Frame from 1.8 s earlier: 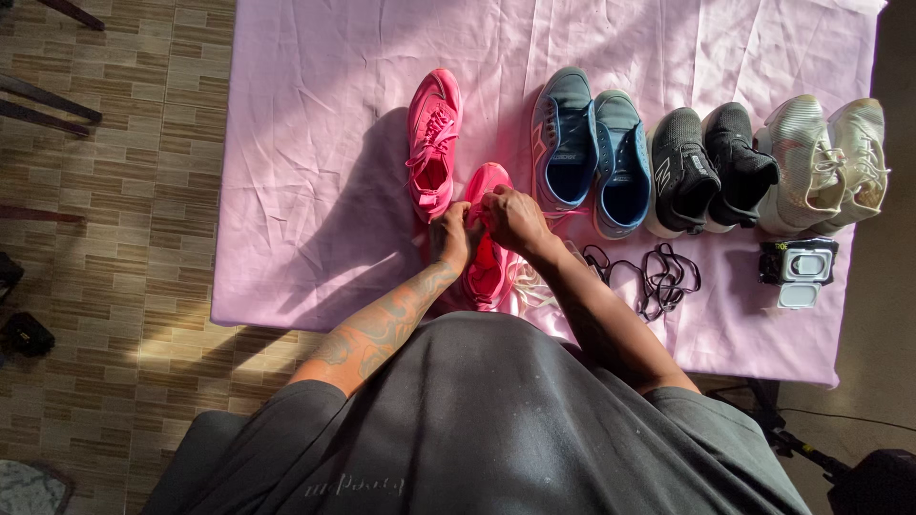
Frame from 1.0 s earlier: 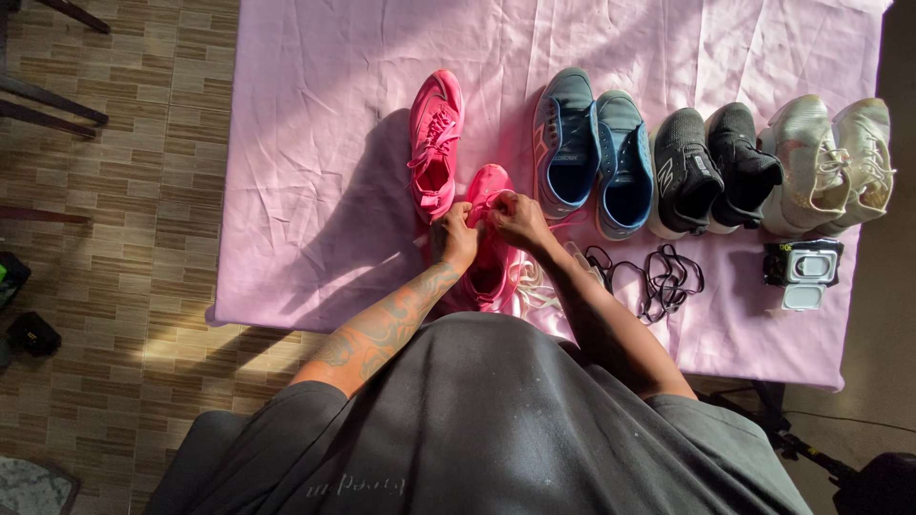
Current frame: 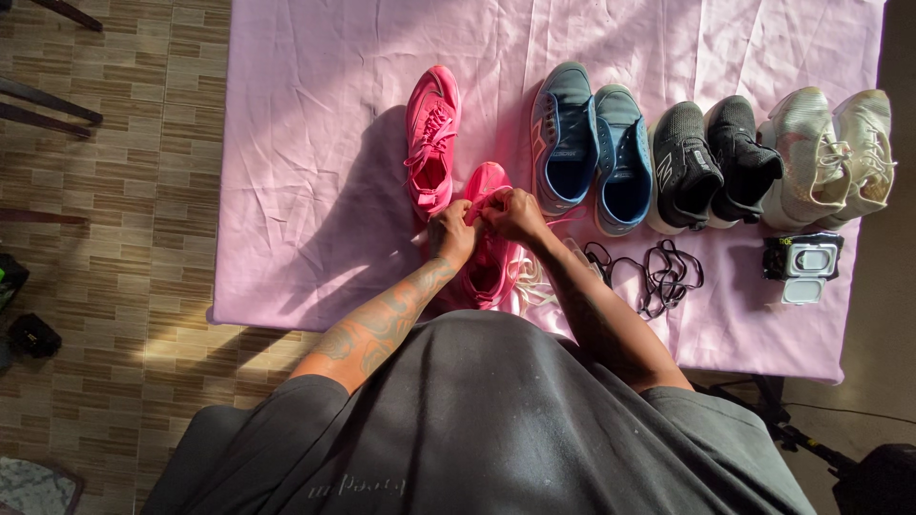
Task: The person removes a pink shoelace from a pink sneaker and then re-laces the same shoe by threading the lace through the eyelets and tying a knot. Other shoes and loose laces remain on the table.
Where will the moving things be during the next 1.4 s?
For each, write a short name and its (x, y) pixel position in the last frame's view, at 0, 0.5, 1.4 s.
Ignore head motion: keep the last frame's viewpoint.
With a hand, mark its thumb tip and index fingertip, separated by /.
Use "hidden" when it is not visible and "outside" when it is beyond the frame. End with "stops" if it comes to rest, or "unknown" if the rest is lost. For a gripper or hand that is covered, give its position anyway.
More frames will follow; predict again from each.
pink shoelace: (479, 209) (483, 210) (501, 213)
right hand: (486, 211)/(487, 208) (486, 211)/(486, 207) (490, 242)/(504, 236)

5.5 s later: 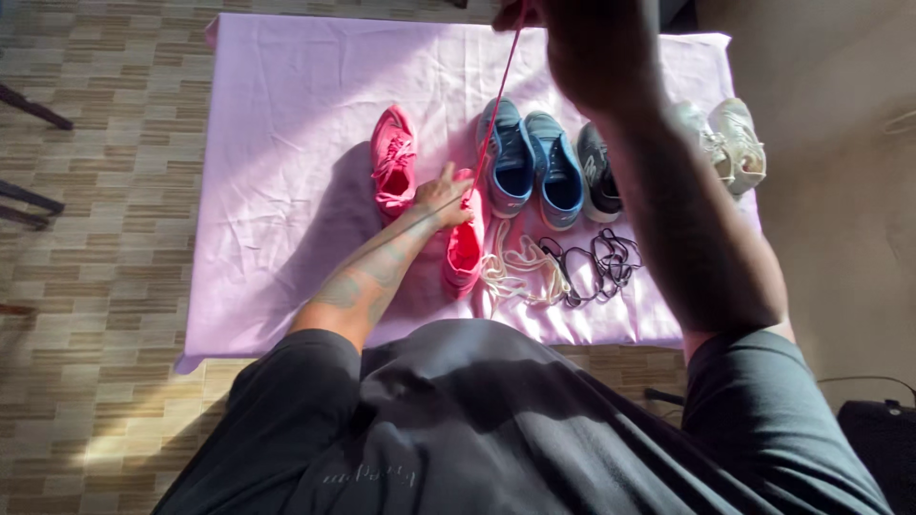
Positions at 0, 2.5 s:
pink shoelace: (497, 103) (479, 122)
left hand: (473, 213)/(472, 183) (447, 151)/(439, 120)
right hand: outside/(512, 3) (462, 60)/(455, 74)

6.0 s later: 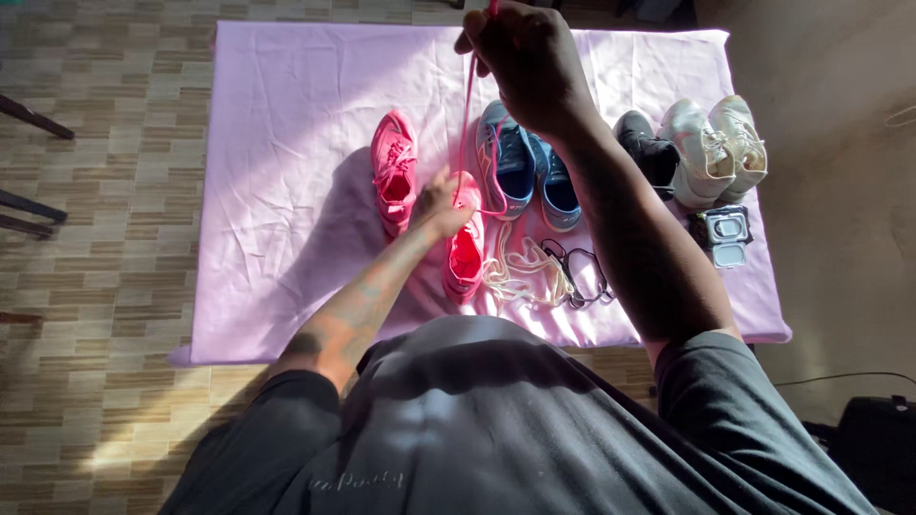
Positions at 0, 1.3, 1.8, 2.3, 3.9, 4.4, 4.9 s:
pink shoelace: (467, 122) (460, 121) (499, 154) (502, 149) (483, 147) (495, 120) (509, 89)
left hand: (468, 197)/(461, 172) (462, 190)/(460, 196) (484, 35)/(482, 49) (466, 73)/(462, 54) (456, 231)/(445, 227) (450, 223)/(443, 229) (436, 226)/(434, 228)

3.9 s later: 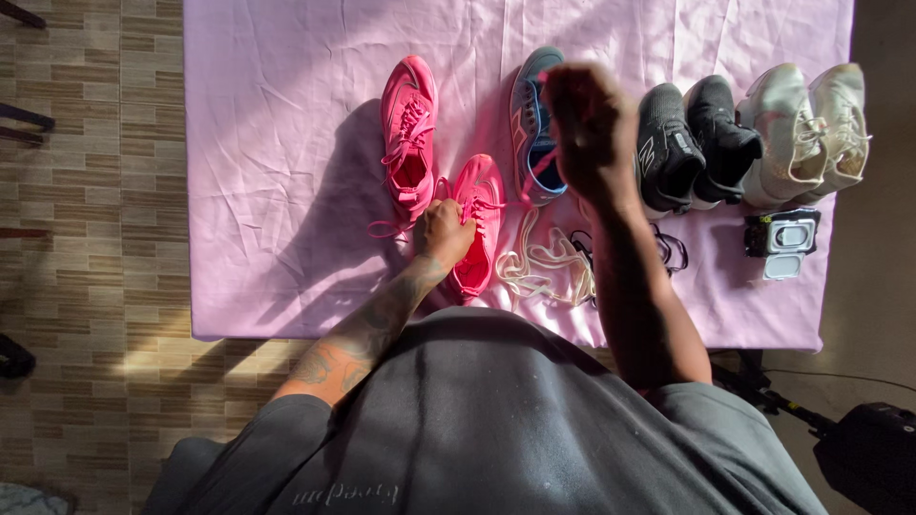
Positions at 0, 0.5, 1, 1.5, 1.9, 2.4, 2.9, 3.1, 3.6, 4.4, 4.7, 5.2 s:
pink sneaker: (477, 227) (475, 228) (469, 231) (467, 235) (467, 238) stops
pink shoelace: (504, 200) (524, 178) (549, 150) (480, 207) (472, 223) (453, 229) (423, 314) (431, 301) (467, 226) (479, 223) (482, 222) (488, 218)
left hand: (472, 220)/(459, 213) (465, 214)/(457, 219) (448, 212)/(446, 212) (437, 235)/(440, 219) (438, 231)/(441, 218) (407, 218)/(390, 225) (163, 199)/(226, 268) (104, 149)/(261, 171) (451, 178)/(464, 176) (469, 210)/(466, 210) (466, 212)/(463, 211) (474, 218)/(471, 212)

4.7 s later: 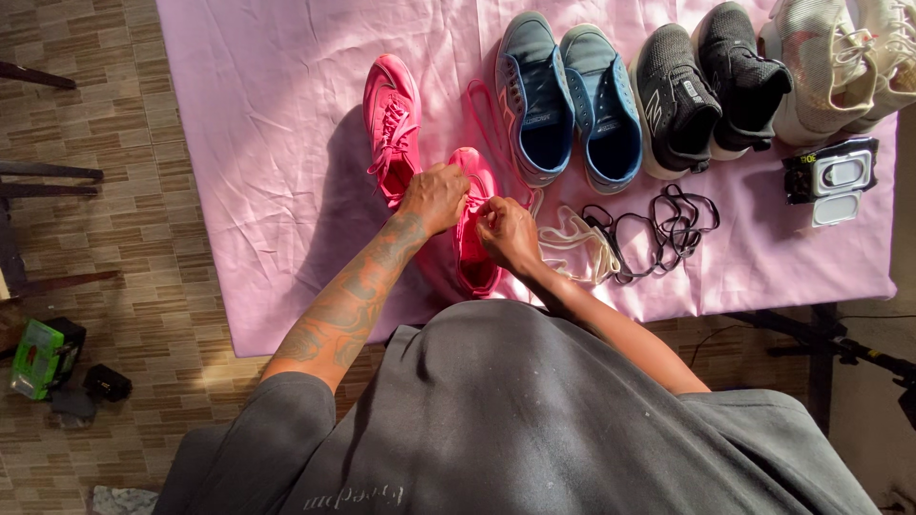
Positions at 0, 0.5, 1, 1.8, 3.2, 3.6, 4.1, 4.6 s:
right hand: (481, 221)/(485, 215) (481, 213)/(499, 213) (480, 207)/(489, 195) (491, 212)/(493, 202) (493, 205)/(502, 198) (493, 204)/(503, 199) (482, 210)/(487, 200) (494, 210)/(503, 208)

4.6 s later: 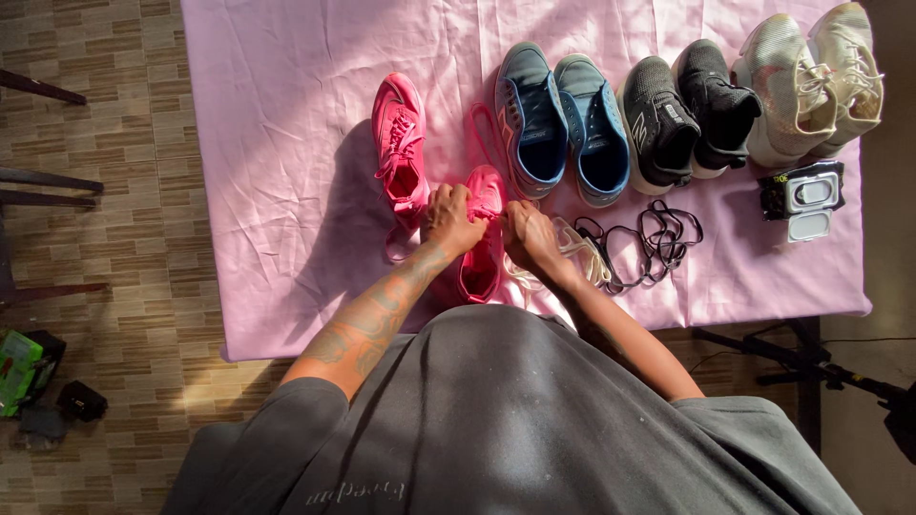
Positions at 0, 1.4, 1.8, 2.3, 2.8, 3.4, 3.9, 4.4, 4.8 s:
pink shoelace: (491, 209) (521, 236) (484, 221) (491, 221) (505, 215) (515, 195) (578, 168) (513, 210) (484, 211)
left hand: (477, 218)/(465, 197) (479, 224)/(470, 207) (472, 222)/(465, 212) (470, 222)/(468, 224) (475, 239)/(465, 214) (472, 237)/(464, 224) (480, 233)/(468, 220) (479, 234)/(463, 220) (480, 231)/(465, 232)
right hand: (500, 217)/(508, 216) (572, 237)/(570, 215) (488, 235)/(502, 233) (499, 231)/(499, 225) (520, 201)/(533, 229) (555, 137)/(548, 149) outside/(781, 15) (529, 141)/(513, 139) (480, 227)/(484, 223)

